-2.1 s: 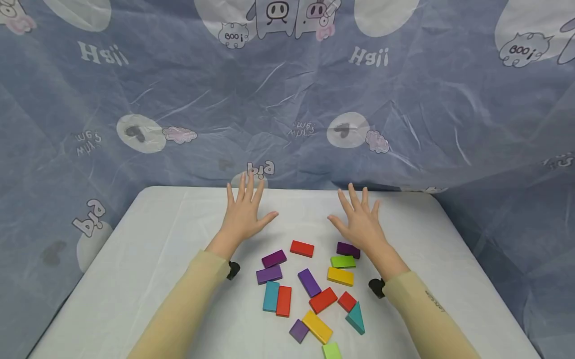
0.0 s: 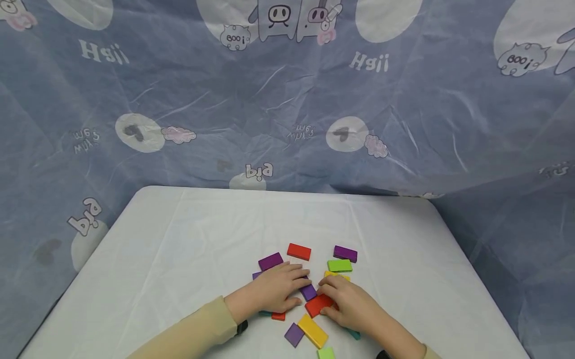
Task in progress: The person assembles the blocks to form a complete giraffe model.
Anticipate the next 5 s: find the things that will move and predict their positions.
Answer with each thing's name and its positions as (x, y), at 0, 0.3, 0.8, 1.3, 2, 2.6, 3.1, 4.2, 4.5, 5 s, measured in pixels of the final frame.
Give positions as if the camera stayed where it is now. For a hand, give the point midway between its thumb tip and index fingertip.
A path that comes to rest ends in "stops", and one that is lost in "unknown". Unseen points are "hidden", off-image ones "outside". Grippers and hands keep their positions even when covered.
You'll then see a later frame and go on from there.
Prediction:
purple rectangular block: (307, 289) (305, 292) (299, 296) (295, 289) (295, 284) stops
red rectangular block: (318, 304) (318, 306) (320, 306) (322, 299) (319, 285) stops
red rectangular block: (279, 316) (279, 316) (279, 316) (279, 316) (279, 316) (279, 316) (279, 316) (279, 308) (289, 305) (297, 298)
left hand: (314, 292) (311, 292) (305, 295) (300, 293) (301, 289) (301, 288) (283, 279) (274, 315) (287, 309) (296, 298)
right hand: (326, 304) (328, 306) (329, 308) (330, 302) (327, 288) stops

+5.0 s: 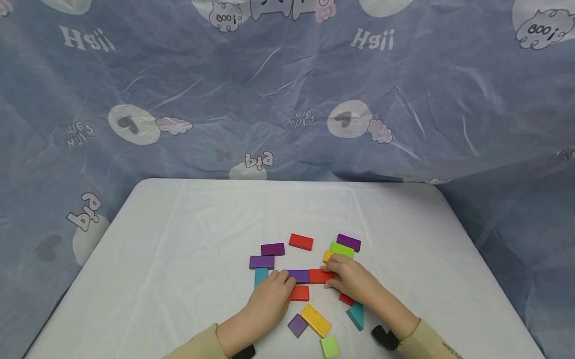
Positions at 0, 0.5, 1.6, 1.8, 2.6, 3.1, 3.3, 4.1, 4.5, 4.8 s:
teal rectangular block: (261, 277) (261, 277) (261, 277) (261, 277) (262, 278) (263, 286) (265, 295) (297, 316) (308, 313) (313, 311)
left hand: (298, 291) (297, 288) (303, 286) (301, 281) (272, 275) (268, 288) (270, 297) (299, 317) (309, 316) (314, 314)

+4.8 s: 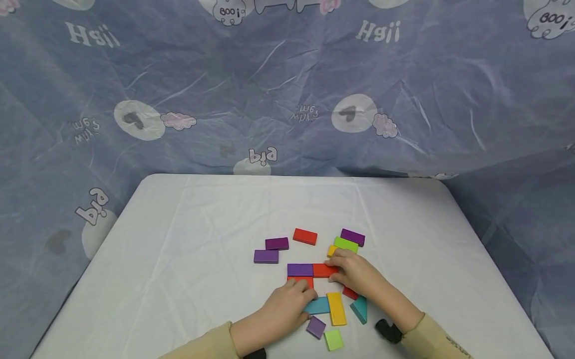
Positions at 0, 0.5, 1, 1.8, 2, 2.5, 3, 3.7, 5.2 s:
yellow rectangular block: (337, 308) (337, 308) (337, 308) (337, 308) (337, 308) (343, 313) (341, 305) (333, 292) (326, 284)
left hand: (318, 309) (320, 308) (309, 280) stops
right hand: (333, 273) (333, 273) (333, 273) (333, 273) (333, 272) (338, 298) (343, 309) (344, 293) (335, 278)

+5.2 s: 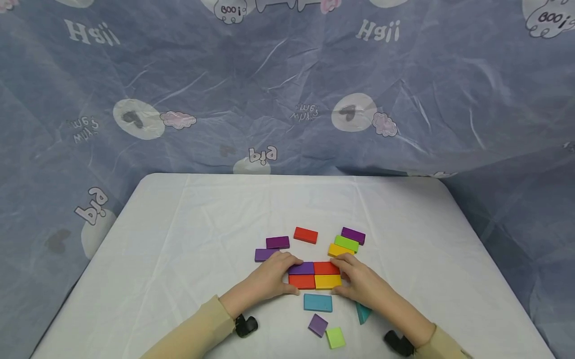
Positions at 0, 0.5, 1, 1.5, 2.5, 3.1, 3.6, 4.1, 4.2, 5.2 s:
teal rectangular block: (318, 302) (318, 302) (318, 302) (318, 302) (319, 304) (341, 308) (340, 304) stops
right hand: (336, 276) (336, 277) (337, 278) (337, 277) (329, 311) (346, 316) (344, 313) (346, 303) (345, 305) (340, 304)

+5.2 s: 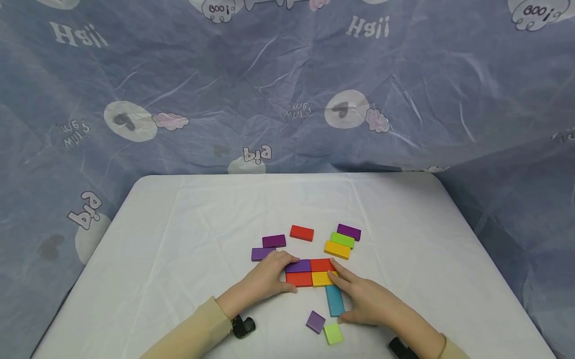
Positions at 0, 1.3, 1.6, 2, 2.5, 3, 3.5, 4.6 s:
left hand: (306, 276) (306, 276) (306, 276) (306, 276) (306, 276) (306, 276) (304, 277) (268, 254)
right hand: (337, 300) (338, 341) (341, 337) (342, 335) (341, 333) (340, 287) (335, 294) (336, 294)

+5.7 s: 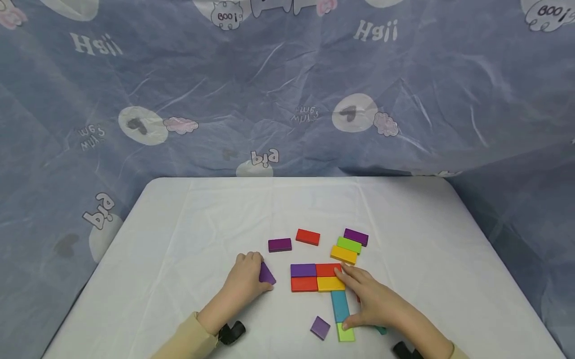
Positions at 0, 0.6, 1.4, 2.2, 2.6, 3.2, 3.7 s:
purple rectangular block: (266, 273) (285, 312) (300, 309) (301, 308) stops
purple square block: (320, 328) (320, 328) (320, 328) (320, 328) (321, 328) (318, 347) (302, 342)
left hand: (274, 278) (294, 315) (309, 316) (310, 313) (330, 326) (331, 351) (313, 346)

